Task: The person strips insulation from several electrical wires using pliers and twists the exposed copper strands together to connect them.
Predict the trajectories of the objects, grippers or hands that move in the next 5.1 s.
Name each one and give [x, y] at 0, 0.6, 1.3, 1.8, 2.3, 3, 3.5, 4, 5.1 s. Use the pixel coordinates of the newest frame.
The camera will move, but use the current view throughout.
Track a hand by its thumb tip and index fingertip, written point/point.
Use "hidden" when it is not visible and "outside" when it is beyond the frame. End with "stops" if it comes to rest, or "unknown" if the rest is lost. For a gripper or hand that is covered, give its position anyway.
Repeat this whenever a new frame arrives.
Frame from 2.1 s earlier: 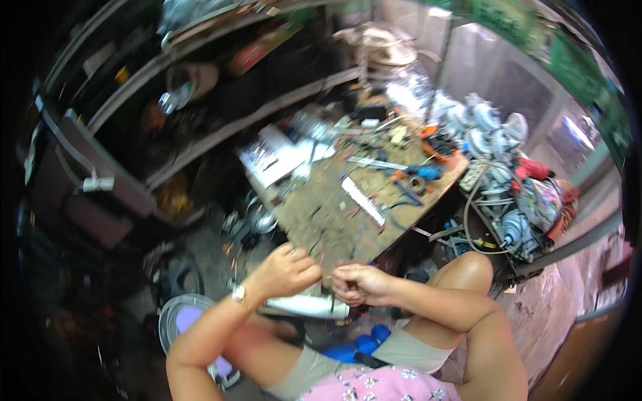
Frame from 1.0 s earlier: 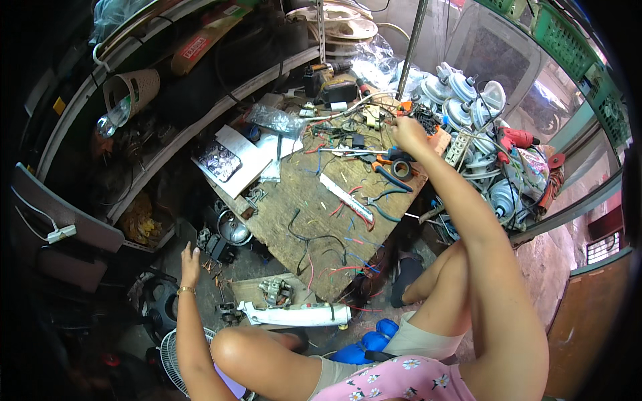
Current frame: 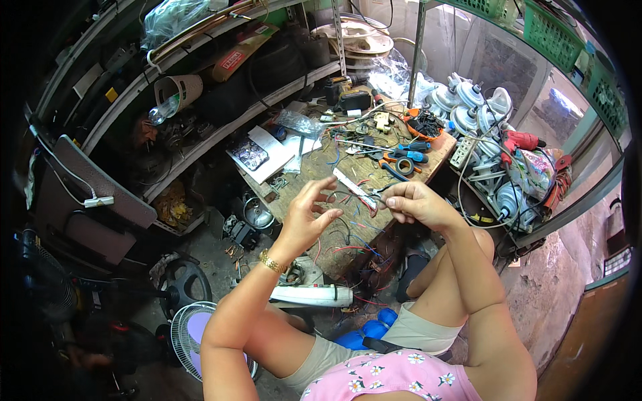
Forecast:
teal-handled cutting pliers: [381, 192] [381, 192] [382, 194] [380, 191] [364, 241] [384, 289] [381, 289] [382, 282] [384, 273]
short dark insulated wire: [367, 197] [348, 229] [304, 223] [312, 215] [344, 238] [370, 281] [370, 278] [369, 271] [361, 251]
left hand: [339, 211]/[335, 178] [315, 201]/[324, 201] [302, 221]/[304, 218] [310, 204]/[309, 206] [337, 241]/[336, 242] [370, 284]/[365, 283] [368, 277]/[364, 276] [367, 273]/[365, 272] [352, 247]/[357, 252]
right hand: [387, 201]/[383, 208] [382, 253]/[374, 253] [391, 203]/[391, 188] [382, 198]/[379, 197] [388, 247]/[377, 237] [381, 294]/[385, 289] [376, 291]/[374, 293] [373, 291]/[373, 272] [380, 275]/[370, 272]

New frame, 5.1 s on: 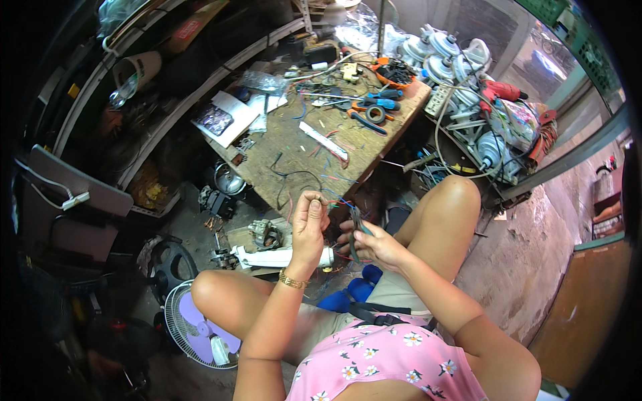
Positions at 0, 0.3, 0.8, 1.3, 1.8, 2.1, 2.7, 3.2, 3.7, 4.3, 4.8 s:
teal-handled cutting pliers: [358, 226] [336, 248] [329, 248] [333, 243] [348, 258] [354, 264] [345, 136] stops
red and white utility knife: [324, 141] [324, 141] [324, 141] [324, 141] [324, 141] [324, 141] [324, 141] [324, 141] [333, 132] [299, 177] [297, 184]
short dark insulated wire: [330, 204] [325, 227] [312, 231] [323, 230] [312, 205] [305, 191] [295, 168] [296, 171] [276, 161] [277, 153] [292, 159]
left hand: [320, 200]/[326, 205] [302, 206]/[310, 214] [256, 211]/[277, 221] [270, 208]/[290, 220] [361, 220]/[366, 224] [307, 196]/[314, 195] [292, 174]/[298, 174] [287, 189]/[291, 183] [272, 180]/[279, 179] [275, 177]/[281, 178] [284, 184]/[287, 188]
right hand: [356, 230]/[346, 228] [340, 256]/[327, 249] [326, 262]/[321, 245] [338, 244]/[329, 252] [359, 245]/[351, 253] [350, 260]/[345, 259] [304, 166]/[301, 157] [302, 151]/[305, 155] [316, 131]/[317, 119] [286, 167]/[283, 169] [288, 178]/[286, 175]

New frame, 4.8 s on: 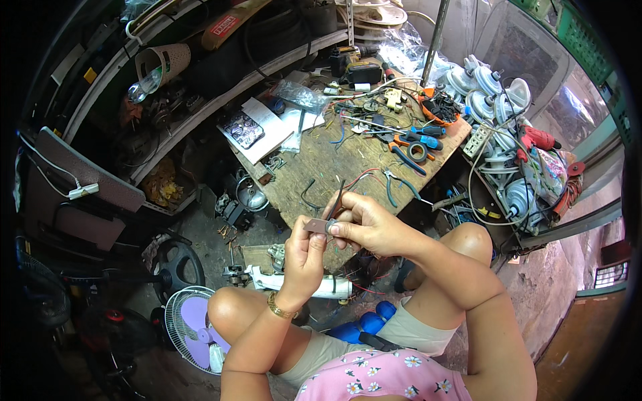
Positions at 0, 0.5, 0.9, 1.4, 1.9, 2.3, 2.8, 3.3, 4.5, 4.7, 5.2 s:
red and white utility knife: [336, 229] [339, 224] [343, 215] [419, 183] [356, 217] [350, 226] [350, 218] [375, 207] [353, 232] stops
short dark insulated wire: [335, 202] [335, 203] [334, 210] [346, 237] [341, 225] [343, 219] [341, 228] [335, 222] [336, 241] [339, 242] [343, 239]
left hand: [322, 229]/[325, 232] [324, 232]/[330, 230] [323, 239]/[326, 239] [327, 254]/[327, 258] [328, 245]/[334, 248] [335, 236]/[343, 245] [335, 243]/[337, 257] [327, 239]/[330, 255] [327, 241]/[330, 264] [331, 243]/[333, 266] [334, 248]/[334, 270]
right hand: [330, 226]/[327, 220] [333, 223]/[329, 219] [338, 215]/[336, 213] [400, 144]/[390, 137] [356, 218]/[347, 209] [349, 227]/[343, 221] [350, 220]/[343, 218] [370, 202]/[360, 191] [357, 235]/[349, 222] stops

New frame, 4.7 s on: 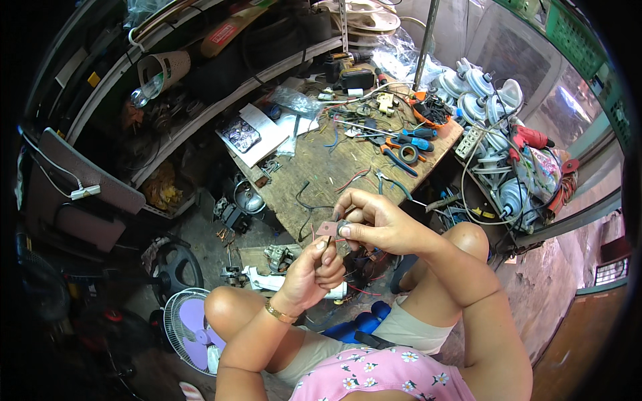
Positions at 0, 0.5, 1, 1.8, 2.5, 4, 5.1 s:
red and white utility knife: [344, 230] [345, 228] [395, 206] [366, 219] [339, 231] [367, 214] [365, 232]
short dark insulated wire: [330, 238] [333, 234] [334, 236] [337, 227] [329, 222] stops
left hand: [322, 238]/[324, 260] [325, 243]/[325, 264] [324, 245]/[323, 268] [330, 236]/[334, 234] [325, 233]/[326, 235] [327, 234]/[331, 234] [332, 233]/[328, 220]
right hand: [343, 232]/[339, 219] [342, 227]/[337, 219] [373, 190]/[367, 170] [342, 221]/[341, 216] [333, 235]/[327, 223] [342, 218]/[341, 215] [341, 217]/[336, 220]

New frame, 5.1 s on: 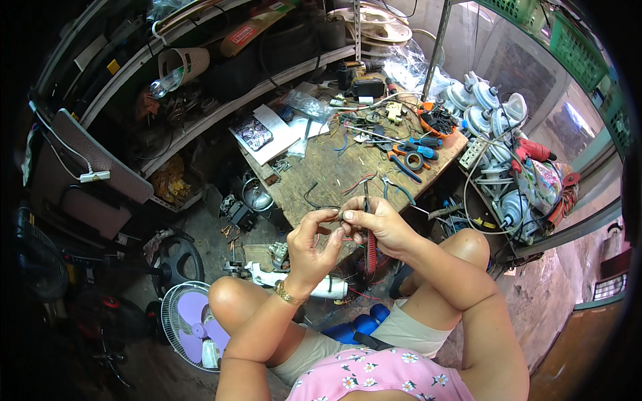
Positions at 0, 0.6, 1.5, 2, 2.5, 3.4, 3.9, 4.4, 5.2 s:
red and white utility knife: [369, 229] [372, 249] [352, 265] [367, 209] [368, 210] [369, 220] [329, 222] [333, 223] [379, 205]
short dark insulated wire: [337, 217] [333, 211] [311, 212] [331, 207] [337, 212] [328, 202] [337, 200] [341, 202] [325, 201]
left hand: [338, 228]/[335, 215] [328, 216]/[325, 216] [284, 187]/[286, 192] [315, 211]/[315, 212] [314, 219]/[322, 210] [318, 219]/[318, 219] [322, 221]/[324, 220] [324, 227]/[326, 229] [312, 228]/[314, 228]
right hand: [347, 213]/[343, 216] [336, 209]/[335, 222] [327, 229]/[327, 239] [336, 201]/[335, 200] [349, 188]/[352, 190] [345, 196]/[347, 189] [331, 224]/[327, 214] [337, 224]/[331, 215] [370, 186]/[362, 173]

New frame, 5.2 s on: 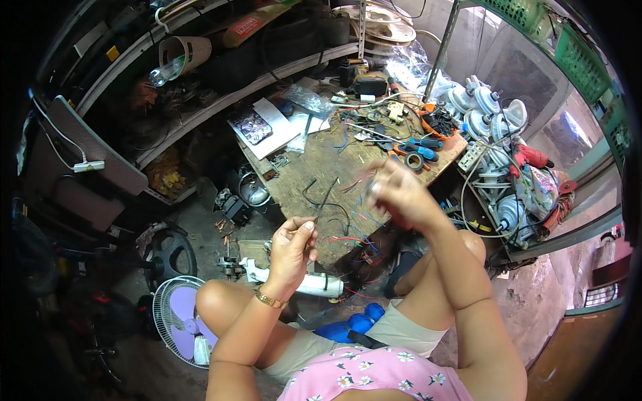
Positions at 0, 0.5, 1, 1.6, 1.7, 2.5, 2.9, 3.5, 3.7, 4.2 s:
red and white utility knife: [389, 206] [335, 226] [337, 222] [361, 202] [390, 204] [379, 185] stops
short dark insulated wire: [326, 198] [338, 210] [339, 207] [339, 216] [341, 219] [326, 210] [330, 208] [337, 205] [331, 207] [332, 215]
left hand: [312, 226]/[314, 226] [321, 230]/[323, 228] [323, 232]/[323, 234] [324, 238]/[322, 239] [320, 242]/[318, 242] [319, 218]/[319, 218] [362, 257]/[360, 256] [326, 215]/[322, 214] [324, 212]/[324, 211] [327, 220]/[328, 216]
right hand: [373, 185]/[365, 172] [334, 227]/[329, 217] [338, 220]/[334, 213] [358, 197]/[353, 190] [386, 169]/[381, 162] [330, 206]/[329, 212] [407, 139]/[398, 147] [344, 203]/[347, 194] [338, 201]/[339, 203] [340, 205]/[341, 208]

